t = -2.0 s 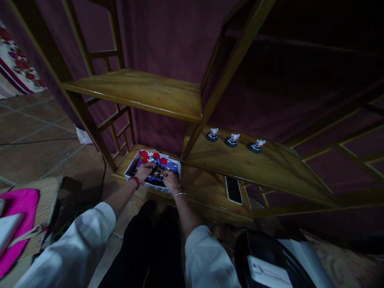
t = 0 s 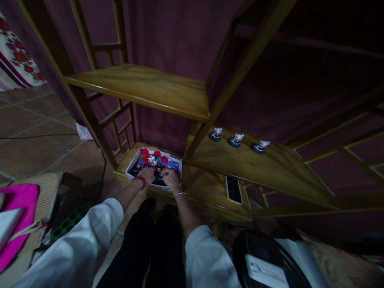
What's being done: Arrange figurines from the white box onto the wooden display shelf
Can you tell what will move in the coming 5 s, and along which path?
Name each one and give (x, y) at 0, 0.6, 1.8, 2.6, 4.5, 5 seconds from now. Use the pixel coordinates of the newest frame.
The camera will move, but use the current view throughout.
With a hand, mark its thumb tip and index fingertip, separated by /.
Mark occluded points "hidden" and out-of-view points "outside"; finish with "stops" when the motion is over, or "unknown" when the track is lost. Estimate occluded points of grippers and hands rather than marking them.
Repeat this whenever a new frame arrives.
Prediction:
left hand: (154, 176)/(157, 173) (155, 175)/(158, 173) (156, 171)/(157, 174) (154, 171)/(158, 170) (154, 168)/(151, 160) (155, 168)/(152, 159)
right hand: (164, 178)/(160, 175) (163, 178)/(160, 176) (159, 176)/(156, 171) (157, 174)/(157, 172) unknown

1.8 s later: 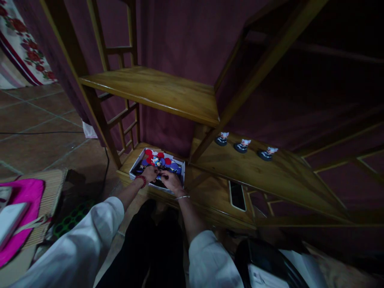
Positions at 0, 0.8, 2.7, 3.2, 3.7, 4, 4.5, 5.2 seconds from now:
left hand: (159, 172)/(160, 176) (157, 172)/(162, 171) (157, 170)/(154, 161) (158, 170)/(156, 161) (155, 167)/(153, 157) (157, 165)/(158, 161) (157, 168)/(159, 164) (159, 175)/(164, 170)

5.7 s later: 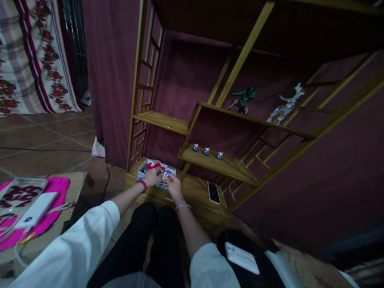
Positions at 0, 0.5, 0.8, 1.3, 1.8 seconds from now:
small white and black figurine: (165, 176) (165, 189) (169, 194) (168, 197) (163, 197)
left hand: (162, 174)/(163, 172) (161, 188)/(165, 187) (165, 192)/(169, 192) (166, 197)/(166, 197) (163, 198)/(162, 197)
right hand: (165, 176)/(164, 174) (166, 191)/(166, 188) (172, 196)/(170, 194) (168, 196)/(168, 197) (165, 196)/(165, 197)

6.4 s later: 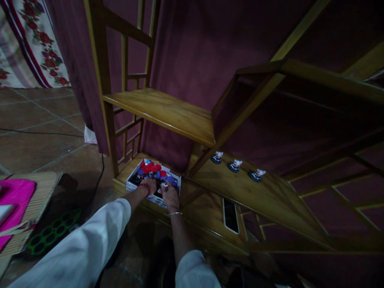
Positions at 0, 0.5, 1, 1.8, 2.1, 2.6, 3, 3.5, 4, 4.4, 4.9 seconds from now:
small white and black figurine: (164, 186) (165, 186) (165, 185) (164, 186) (164, 185) (164, 185) (165, 185) (165, 186) (165, 185) (169, 189) (170, 194)
right hand: (164, 186)/(165, 186) (164, 186)/(165, 185) (164, 187)/(166, 185) (164, 186)/(165, 186) (164, 186)/(165, 186) (164, 186)/(165, 186) (164, 186)/(166, 186) (164, 186)/(165, 186) (164, 187)/(164, 186) (167, 189)/(168, 186) (168, 197)/(169, 192)

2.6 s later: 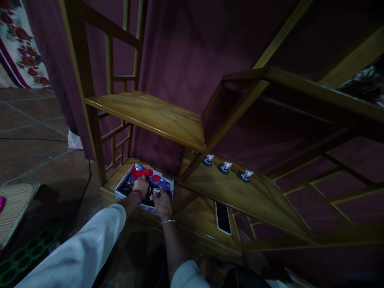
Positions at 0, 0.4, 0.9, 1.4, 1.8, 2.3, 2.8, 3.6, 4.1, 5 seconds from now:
small white and black figurine: (156, 190) (157, 190) (157, 191) (157, 191) (161, 194) (162, 201) (163, 216) (170, 285) (176, 284) (192, 244)
round blue figurine base: hidden hidden hidden hidden hidden (153, 199) (153, 219) outside outside (175, 248)
right hand: (156, 192)/(157, 191) (156, 192)/(158, 191) (156, 192)/(157, 191) (156, 192)/(156, 191) (159, 195)/(160, 192) (160, 204)/(161, 198) unknown

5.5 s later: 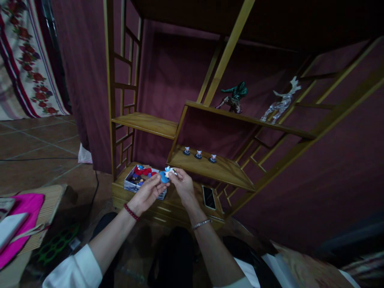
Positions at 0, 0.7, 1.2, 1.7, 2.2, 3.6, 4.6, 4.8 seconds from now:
small white and black figurine: (170, 171) (167, 172) (165, 173) (163, 173) (161, 174) (165, 176) (167, 176) (168, 176)
round blue figurine base: (164, 177) (162, 178) (161, 179) (158, 179) (157, 181) (160, 183) (164, 181) (164, 182)
left hand: (161, 177)/(163, 176) (160, 177)/(161, 176) (157, 176)/(161, 176) (154, 174)/(161, 178) (152, 174)/(159, 179) (158, 180)/(161, 180) (162, 181)/(162, 176) (163, 182)/(163, 177)
right hand: (169, 173)/(170, 170) (167, 175)/(167, 168) (165, 176)/(165, 170) (162, 178)/(161, 171) (160, 179)/(159, 173) (163, 179)/(163, 173) (166, 179)/(165, 171) (167, 179)/(166, 172)

